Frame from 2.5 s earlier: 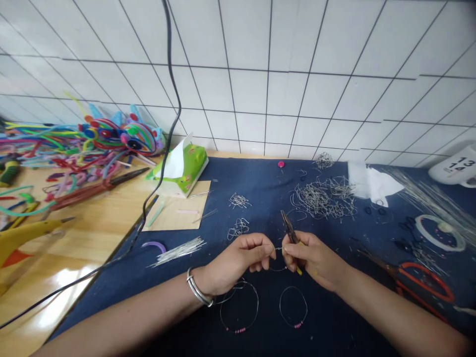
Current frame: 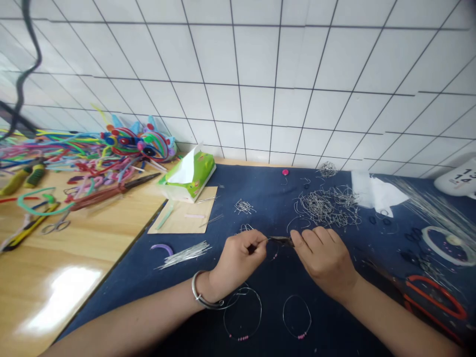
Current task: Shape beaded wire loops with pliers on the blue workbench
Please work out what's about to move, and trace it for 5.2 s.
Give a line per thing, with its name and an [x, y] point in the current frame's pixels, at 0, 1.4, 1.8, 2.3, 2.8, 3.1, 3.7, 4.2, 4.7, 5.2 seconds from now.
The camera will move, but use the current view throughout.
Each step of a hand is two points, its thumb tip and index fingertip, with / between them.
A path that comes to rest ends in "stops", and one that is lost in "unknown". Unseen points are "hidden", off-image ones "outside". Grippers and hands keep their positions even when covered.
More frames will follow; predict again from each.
yellow-handled pliers: [287, 241] [292, 248] [293, 248] [293, 249] [293, 249] [292, 245] [286, 242] [294, 243] [294, 245] [296, 238]
small wire loop with pink beads: [272, 249] [276, 252] [276, 255] [275, 257] [274, 257] [275, 251] [271, 251] [272, 237] [278, 242] [275, 241]
left hand: [262, 245]/[267, 252] [271, 240]/[274, 247] [271, 242]/[274, 250] [272, 243]/[275, 252] [272, 247]/[276, 253] [275, 250]/[279, 248] [278, 251]/[277, 256] [267, 237]/[269, 238] [270, 240]/[273, 244] [266, 236]/[271, 243]
right hand: [301, 244]/[291, 235] [289, 250]/[287, 248] [290, 251]/[288, 248] [289, 251]/[286, 249] [290, 252]/[286, 248] [296, 247]/[291, 243] [300, 248]/[290, 236] [292, 250]/[291, 255] [292, 250]/[290, 250] [297, 243]/[295, 238]

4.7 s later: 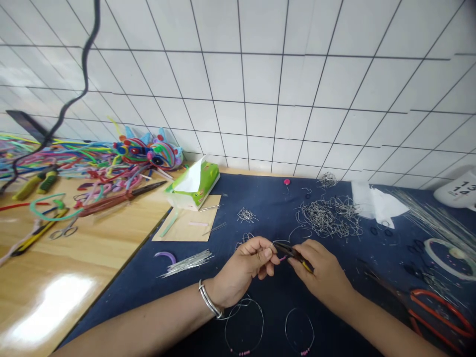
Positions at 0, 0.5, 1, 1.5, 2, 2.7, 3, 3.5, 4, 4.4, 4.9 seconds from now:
small wire loop with pink beads: [280, 252] [277, 250] [268, 255] [268, 257] [266, 259] [265, 255] [266, 255] [272, 258] [273, 257] [273, 258] [273, 262]
left hand: [273, 250]/[275, 253] [269, 245]/[274, 253] [264, 247]/[271, 247] [262, 249]/[270, 255] [263, 248]/[268, 258] [262, 247]/[268, 251] [260, 251]/[265, 256] [264, 254]/[268, 260] [263, 255]/[267, 262] [264, 258]/[267, 265] [266, 262]/[269, 268]
right hand: [294, 260]/[292, 260] [299, 253]/[297, 248] [294, 262]/[298, 269] [293, 264]/[298, 271] [294, 265]/[296, 271] [296, 260]/[295, 260] [299, 256]/[299, 254] [304, 257]/[298, 254] [305, 258]/[297, 253] [306, 258]/[297, 253] [307, 263]/[301, 265]

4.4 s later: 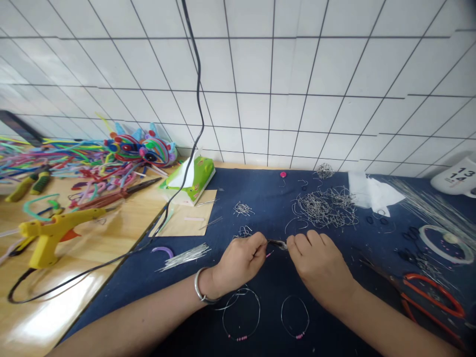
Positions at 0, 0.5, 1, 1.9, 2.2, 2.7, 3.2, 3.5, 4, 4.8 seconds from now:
yellow-handled pliers: [284, 246] [287, 252] [292, 256] [293, 254] [293, 253] [294, 250] [292, 261] [310, 257] stops
small wire loop with pink beads: [268, 248] [267, 252] [261, 251] [261, 254] [261, 255] [258, 247] [268, 283] [271, 290] [272, 283] [270, 298]
left hand: [259, 249]/[261, 255] [261, 252]/[264, 258] [262, 240]/[265, 246] [261, 244]/[265, 252] [262, 243]/[264, 251] [258, 233]/[259, 238] [272, 267]/[273, 272] [266, 275]/[270, 284] [265, 270]/[266, 277] [265, 283]/[266, 292]
right hand: [300, 247]/[292, 243] [301, 252]/[296, 255] [290, 264]/[294, 264] [290, 261]/[293, 262] [291, 260]/[295, 262] [291, 262]/[295, 255] [295, 285]/[289, 278] [279, 275]/[279, 280] [280, 269]/[278, 278] [279, 288]/[277, 294]

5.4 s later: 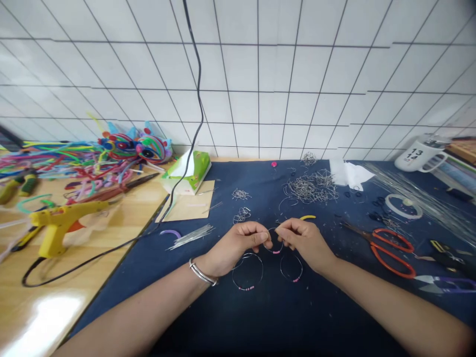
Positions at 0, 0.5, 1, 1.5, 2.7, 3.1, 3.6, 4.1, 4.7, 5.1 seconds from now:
small wire loop with pink beads: [274, 241] [272, 234] [271, 229] [271, 229] [269, 238] stops
right hand: [281, 230]/[279, 234] [281, 230]/[279, 233] [281, 226]/[278, 229] [281, 226]/[279, 228] [276, 239]/[274, 248] [273, 244]/[274, 252] [274, 241]/[269, 246] [272, 239]/[268, 239] [276, 234]/[273, 240] [274, 236]/[273, 241]

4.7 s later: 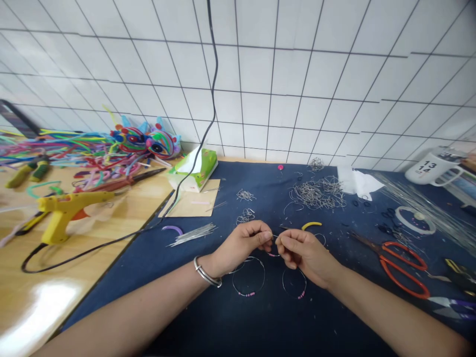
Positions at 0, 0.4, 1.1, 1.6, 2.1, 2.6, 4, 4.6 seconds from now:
small wire loop with pink beads: [274, 245] [273, 245] [276, 242] [273, 248] [279, 235] [276, 245] [275, 253] [276, 264]
left hand: [272, 234]/[273, 241] [271, 233]/[271, 242] [271, 230]/[274, 240] [273, 236]/[275, 245] [269, 229]/[277, 231] [273, 238]/[274, 243] [273, 259]/[274, 255] [271, 269]/[271, 267]
right hand: [283, 239]/[279, 245] [280, 240]/[279, 246] [285, 236]/[281, 240] [282, 241]/[281, 249] [289, 230]/[287, 237] [283, 236]/[281, 239] [277, 264]/[274, 242] [277, 285]/[275, 254]

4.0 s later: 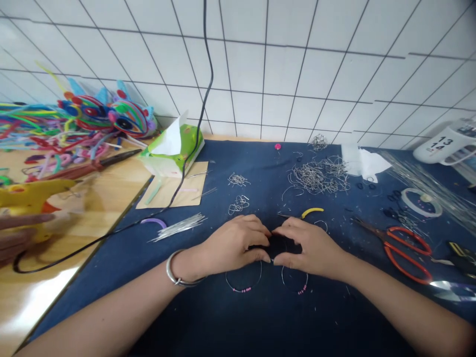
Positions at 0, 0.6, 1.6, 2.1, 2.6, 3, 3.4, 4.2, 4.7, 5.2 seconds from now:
small wire loop with pink beads: [274, 249] [275, 260] [271, 269] [271, 274] [280, 276] [282, 277] [282, 277] [287, 280] stops
small wire loop with pink beads: [295, 277] [295, 277] [295, 277] [299, 286] [302, 279] [284, 278] [284, 278] [287, 282] stops
large wire loop with pink beads: [244, 271] [244, 271] [244, 271] [244, 271] [243, 285] [245, 288] [239, 302] stops
left hand: [271, 258]/[273, 251] [270, 268]/[269, 265] [265, 277]/[263, 276] [266, 276]/[270, 268] [273, 281]/[276, 273] [261, 278]/[263, 276] [259, 277]/[255, 279] [272, 288]/[272, 302] [277, 280]/[279, 269] [281, 290]/[280, 277]
right hand: [276, 263]/[272, 236] [277, 284]/[273, 249] [284, 290]/[277, 253] [306, 271]/[309, 274] [317, 268]/[318, 271] [293, 266]/[296, 270] [296, 269]/[296, 270] [300, 275]/[301, 283] [308, 294]/[291, 256] [295, 299]/[293, 267]

